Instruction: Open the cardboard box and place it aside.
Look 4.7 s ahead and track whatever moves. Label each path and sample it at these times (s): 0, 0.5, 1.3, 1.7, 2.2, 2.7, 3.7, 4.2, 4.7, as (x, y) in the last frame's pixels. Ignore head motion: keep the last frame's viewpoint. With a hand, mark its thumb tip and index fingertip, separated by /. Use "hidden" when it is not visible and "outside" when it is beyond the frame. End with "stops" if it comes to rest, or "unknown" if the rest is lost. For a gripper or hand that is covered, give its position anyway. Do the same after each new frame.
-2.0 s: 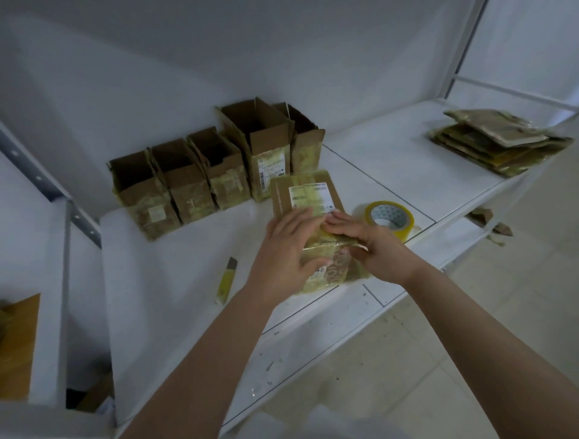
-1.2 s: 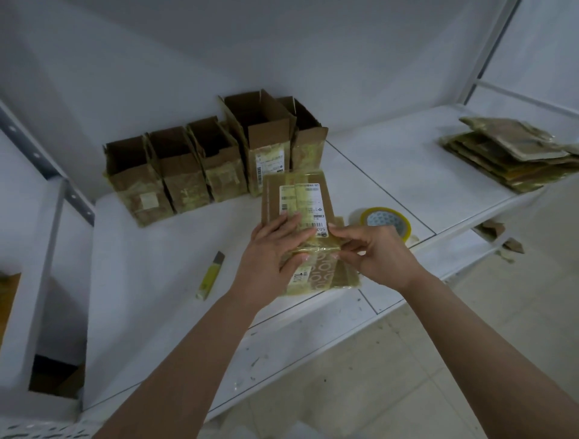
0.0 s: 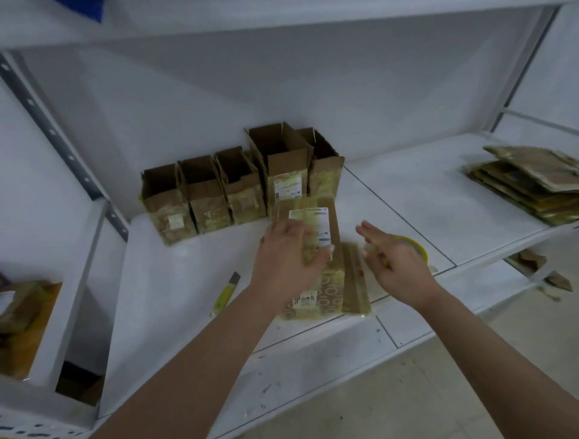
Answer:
cardboard box with white circle pattern: (315, 255) (317, 255) (310, 249) (299, 255) (291, 261) (291, 262) (291, 261) (290, 261) (296, 256)
left hand: (331, 245)/(310, 226) (340, 242)/(295, 195) (296, 221)/(292, 203) (294, 253)/(295, 230) (283, 281)/(280, 245) (277, 285)/(279, 248) (261, 294)/(270, 253) (269, 282)/(269, 254) (314, 287)/(302, 243)
right hand: (361, 249)/(357, 225) (360, 252)/(364, 211) (307, 249)/(358, 225) (320, 259)/(323, 242) (301, 284)/(315, 241) (302, 281)/(315, 238) (299, 284)/(317, 240) (299, 284)/(317, 240) (318, 284)/(316, 238)

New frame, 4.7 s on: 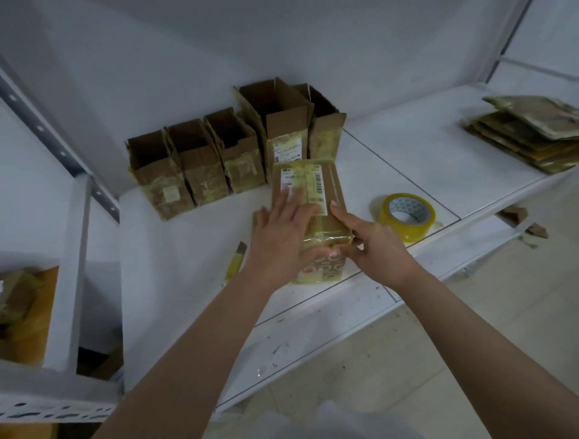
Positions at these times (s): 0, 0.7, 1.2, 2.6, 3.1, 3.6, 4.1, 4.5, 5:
cardboard box with white circle pattern: (309, 220) (314, 220) (313, 220) (308, 219) (317, 214) (305, 209) (321, 185) (323, 202) (340, 223)
left hand: (332, 248)/(315, 206) (325, 243)/(317, 202) (327, 245)/(316, 202) (295, 242)/(293, 214) (358, 224)/(313, 184) (336, 217)/(287, 172) (282, 172)/(265, 156) (261, 202)/(276, 199) (328, 213)/(294, 176)
right hand: (334, 246)/(329, 200) (338, 247)/(335, 199) (333, 239)/(327, 204) (322, 233)/(316, 215) (366, 222)/(361, 198) (371, 228)/(361, 216) (357, 225)/(346, 231) (375, 215)/(371, 210) (373, 188)/(400, 159)

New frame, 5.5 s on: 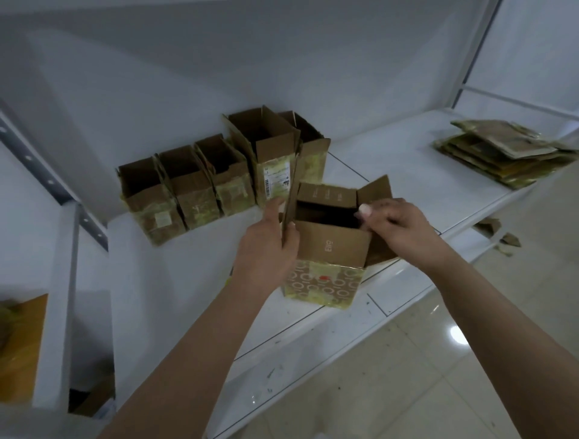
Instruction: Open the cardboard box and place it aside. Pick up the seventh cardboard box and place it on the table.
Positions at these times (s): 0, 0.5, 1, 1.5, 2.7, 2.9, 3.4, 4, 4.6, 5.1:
cardboard box with white circle pattern: (331, 246) (329, 242) (353, 179) (422, 133) (352, 150) (345, 146) (332, 147) stops
left hand: (291, 219)/(284, 191) (281, 217)/(284, 234) (312, 153)/(310, 177) (399, 115)/(399, 130) (309, 154)/(315, 146) (309, 154)/(314, 151) (314, 140)/(312, 135) (446, 121)/(441, 112) (555, 129)/(546, 119) (525, 145)/(500, 128)
right hand: (357, 210)/(358, 232) (353, 231)/(388, 199) (395, 173)/(419, 132) (454, 113)/(458, 99) (379, 121)/(377, 118) (372, 115)/(370, 115) (367, 103)/(370, 93) (481, 129)/(480, 117) outside (553, 139)/(546, 130)

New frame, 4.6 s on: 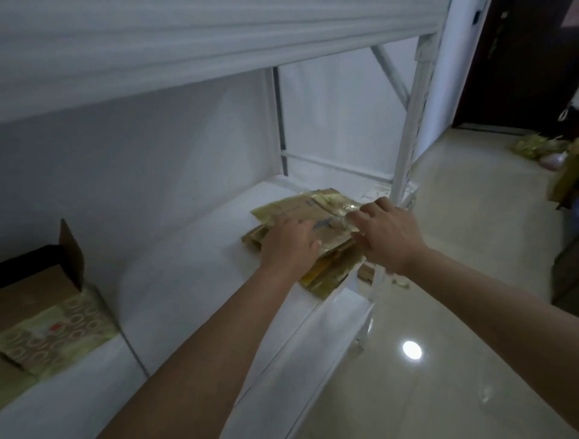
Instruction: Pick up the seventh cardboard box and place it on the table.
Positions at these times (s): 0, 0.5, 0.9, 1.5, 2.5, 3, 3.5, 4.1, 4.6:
cardboard box with blue lettering: (312, 217) (314, 217) (315, 225) (321, 209) (195, 327) outside hidden outside hidden
left hand: (318, 235)/(310, 219) (319, 236)/(293, 217) (312, 254)/(268, 239) (296, 207)/(278, 211) (104, 320)/(117, 292) outside unknown
right hand: (351, 232)/(348, 211) (349, 221)/(343, 207) (343, 229)/(356, 199) (351, 199)/(369, 180) (299, 285)/(301, 297) outside/(177, 431) outside outside outside

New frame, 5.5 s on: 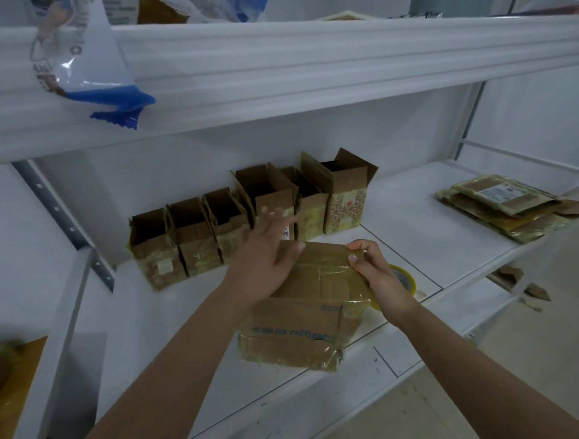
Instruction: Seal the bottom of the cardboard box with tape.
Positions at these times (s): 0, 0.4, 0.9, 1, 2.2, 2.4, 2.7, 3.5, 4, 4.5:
yellow tape roll: (400, 282) (386, 286) (401, 248) (385, 232) (344, 247) (357, 248) (345, 253) (332, 256) (332, 252) (394, 252)
left hand: (302, 244)/(298, 214) (318, 270)/(313, 237) (323, 263)/(302, 225) (321, 254)/(296, 218) (251, 222)/(268, 218) (253, 223)/(267, 219) (226, 221)/(240, 216) (245, 282)/(264, 284) (312, 285)/(288, 227) (313, 314)/(289, 231)
right hand: (348, 256)/(345, 251) (385, 301)/(382, 277) (390, 253)/(403, 258) (372, 239)/(393, 247) (332, 215)/(326, 228) (328, 218)/(330, 234) (295, 229)/(329, 239) (281, 222)/(297, 234) (292, 228)/(292, 227) (336, 226)/(356, 227)

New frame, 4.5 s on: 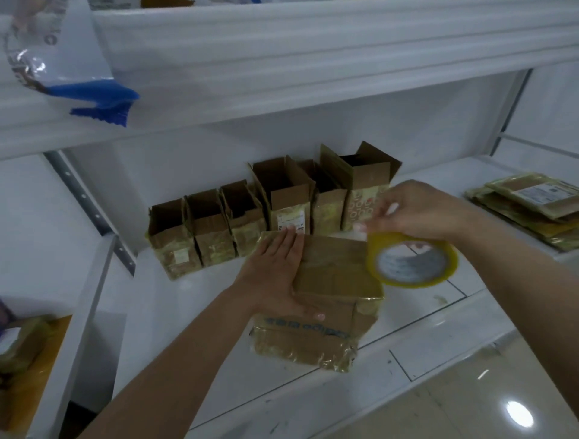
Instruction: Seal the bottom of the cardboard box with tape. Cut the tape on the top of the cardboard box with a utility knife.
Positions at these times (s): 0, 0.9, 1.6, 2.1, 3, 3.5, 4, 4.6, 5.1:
cardboard box with blue lettering: (315, 299) (320, 302) (313, 299) (313, 299) (313, 299) (313, 295) (326, 294) (310, 313) (310, 313)
yellow tape roll: (412, 258) (412, 304) (409, 305) (406, 303) (440, 318) (438, 329) (434, 322) (411, 309) (392, 303)
yellow utility knife: (231, 335) (231, 335) (212, 274) (356, 247) (391, 280) (367, 249) (348, 250) (316, 252) (327, 245)
left hand: (322, 315)/(302, 228) (280, 247)/(272, 226) (207, 288)/(208, 290) (354, 247)/(364, 267) (387, 275)/(369, 277) (378, 262)/(359, 260) (382, 294)/(375, 262) (354, 251)/(347, 259) (349, 250)/(335, 268)
right hand: (350, 226)/(372, 228) (368, 268)/(384, 277) (365, 268)/(380, 277) (396, 277)/(388, 273) (402, 276)/(400, 284) (409, 286)/(407, 293) (405, 276)/(400, 283) (375, 257)/(368, 264) (377, 252)/(370, 263)

